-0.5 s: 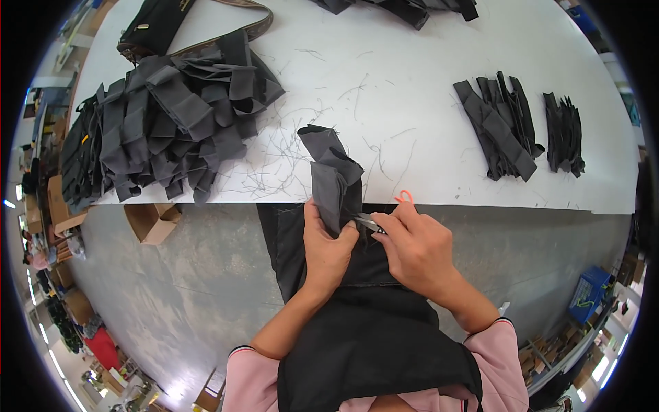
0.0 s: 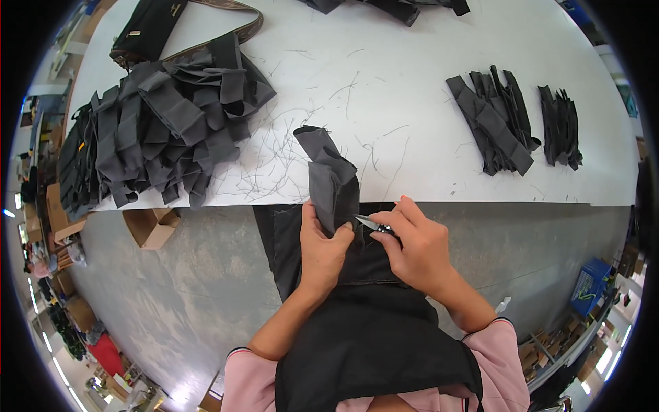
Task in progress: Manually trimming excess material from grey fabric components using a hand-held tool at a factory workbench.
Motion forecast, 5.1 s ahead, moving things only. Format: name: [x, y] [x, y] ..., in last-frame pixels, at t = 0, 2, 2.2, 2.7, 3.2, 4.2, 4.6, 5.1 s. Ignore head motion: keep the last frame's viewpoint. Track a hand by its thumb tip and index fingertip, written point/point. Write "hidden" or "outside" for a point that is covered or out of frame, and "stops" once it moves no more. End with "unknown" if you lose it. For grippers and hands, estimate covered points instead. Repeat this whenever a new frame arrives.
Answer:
folded grey fabric strip: [333, 183] [317, 183] [318, 182] [319, 179] [323, 187] [323, 196] [318, 193] [313, 194]
thread snips with orange loop: [380, 228] [362, 249] [358, 248] [369, 227] [365, 231] [376, 230] [384, 230] [381, 226]
left hand: [350, 222]/[332, 193] [287, 174]/[329, 164] [287, 173]/[329, 163] [300, 187]/[330, 179] [303, 192]/[330, 183] [301, 196]/[331, 189] [299, 194]/[322, 186] [294, 195]/[316, 189]
right hand: [380, 234]/[379, 218] [353, 251]/[355, 236] [354, 252]/[355, 237] [364, 229]/[367, 214] [364, 232]/[367, 220] [372, 233]/[376, 221] stops

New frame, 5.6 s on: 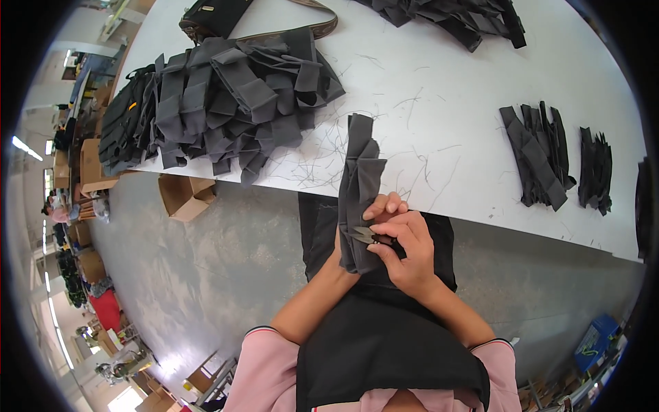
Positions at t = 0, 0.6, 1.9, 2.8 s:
folded grey fabric strip: [358, 194] [365, 195] [370, 210] [375, 224]
thread snips with orange loop: [376, 238] [372, 237] [421, 222] [420, 220]
left hand: [369, 204]/[364, 219] [377, 203]/[381, 217] [351, 190]/[385, 191] [356, 200]/[391, 212]
right hand: [372, 244]/[380, 229] [372, 241]/[376, 228] [415, 230]/[425, 206] [418, 222]/[421, 205]

